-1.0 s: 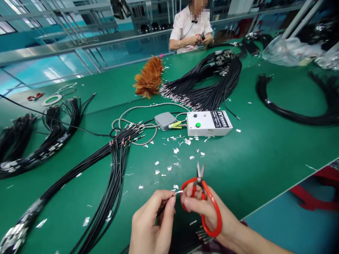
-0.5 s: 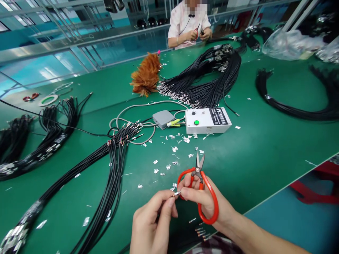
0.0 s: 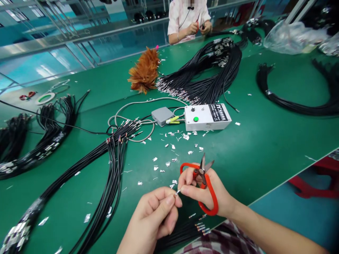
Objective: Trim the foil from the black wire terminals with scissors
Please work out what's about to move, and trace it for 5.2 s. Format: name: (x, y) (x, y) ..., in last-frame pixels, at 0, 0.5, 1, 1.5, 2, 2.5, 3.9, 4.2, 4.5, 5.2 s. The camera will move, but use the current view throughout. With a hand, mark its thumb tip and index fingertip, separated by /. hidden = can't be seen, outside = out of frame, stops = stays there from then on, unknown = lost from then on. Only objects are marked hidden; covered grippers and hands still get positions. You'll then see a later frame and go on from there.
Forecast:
red-handled scissors: (203, 183) (203, 182) (198, 178) (199, 179) (199, 202) (198, 199) (194, 200) (198, 202) (198, 204) (204, 198)
black cable with foil-wrapped tip: (174, 197) (175, 196) (173, 189) (166, 189) (169, 187) (170, 187) (166, 191) (161, 193) (169, 193) (165, 192)
left hand: (177, 194)/(181, 209) (180, 194)/(177, 202) (176, 190)/(178, 198) (169, 186)/(174, 197) (172, 187)/(176, 195) (176, 188)/(176, 197) (171, 190)/(174, 201) (164, 193)/(168, 205) (174, 191)/(174, 201) (170, 191)/(171, 199)
right hand: (180, 191)/(189, 187) (181, 189)/(189, 184) (179, 186)/(185, 181) (179, 186)/(188, 182) (181, 214)/(205, 207) (181, 208)/(204, 200) (177, 210)/(200, 204) (183, 215)/(205, 206) (182, 217)/(203, 206) (187, 208)/(208, 202)

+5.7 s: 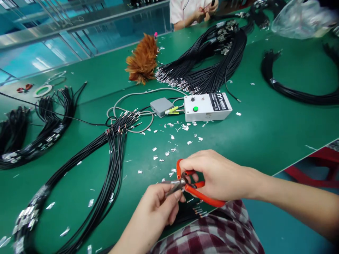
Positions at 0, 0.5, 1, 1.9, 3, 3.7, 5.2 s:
red-handled scissors: (191, 187) (196, 202) (198, 186) (199, 168) (189, 188) (178, 178) (171, 184)
black cable with foil-wrapped tip: (173, 189) (183, 211) (177, 188) (173, 179) (168, 180) (147, 177) (147, 181)
left hand: (186, 187)/(182, 206) (200, 203)/(190, 224) (174, 194)/(181, 194) (176, 177)/(179, 184) (174, 180)/(175, 172) (147, 176)/(156, 165) (147, 179)/(156, 168)
right hand: (192, 187)/(192, 188) (200, 203)/(201, 204) (191, 208)/(191, 190) (177, 177)/(189, 170) (176, 185)/(180, 188) (166, 179)/(179, 177) (162, 180)/(175, 183)

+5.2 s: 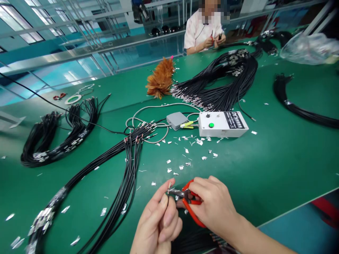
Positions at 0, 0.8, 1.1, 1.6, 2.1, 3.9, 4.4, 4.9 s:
red-handled scissors: (189, 200) (206, 192) (206, 187) (201, 194) (205, 189) (208, 187) (215, 181) (210, 226)
black cable with foil-wrapped tip: (168, 193) (170, 194) (176, 197) (179, 196) (178, 195) (185, 198) stops
left hand: (169, 191)/(176, 181) (172, 191)/(176, 181) (180, 194)/(178, 185) (185, 195)/(177, 184) (182, 193)/(178, 184) unknown
right hand: (180, 194)/(192, 199) (193, 184)/(201, 203) (195, 187)/(208, 189) (197, 190)/(209, 193) (194, 188)/(207, 191) (188, 196)/(197, 190) (196, 185)/(206, 186) (213, 232)/outside

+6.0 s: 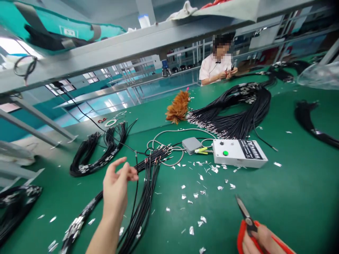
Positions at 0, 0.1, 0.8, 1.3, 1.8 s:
red-handled scissors: hidden hidden (258, 228) (255, 239) (249, 237)
black cable with foil-wrapped tip: (136, 192) (145, 199) hidden hidden hidden
black cable with foil-wrapped tip: hidden hidden (199, 248) (224, 248) (210, 237)
left hand: (135, 166)/(136, 163) (142, 173)/(140, 168) (205, 250)/outside (228, 247)/outside (219, 239)/(221, 249)

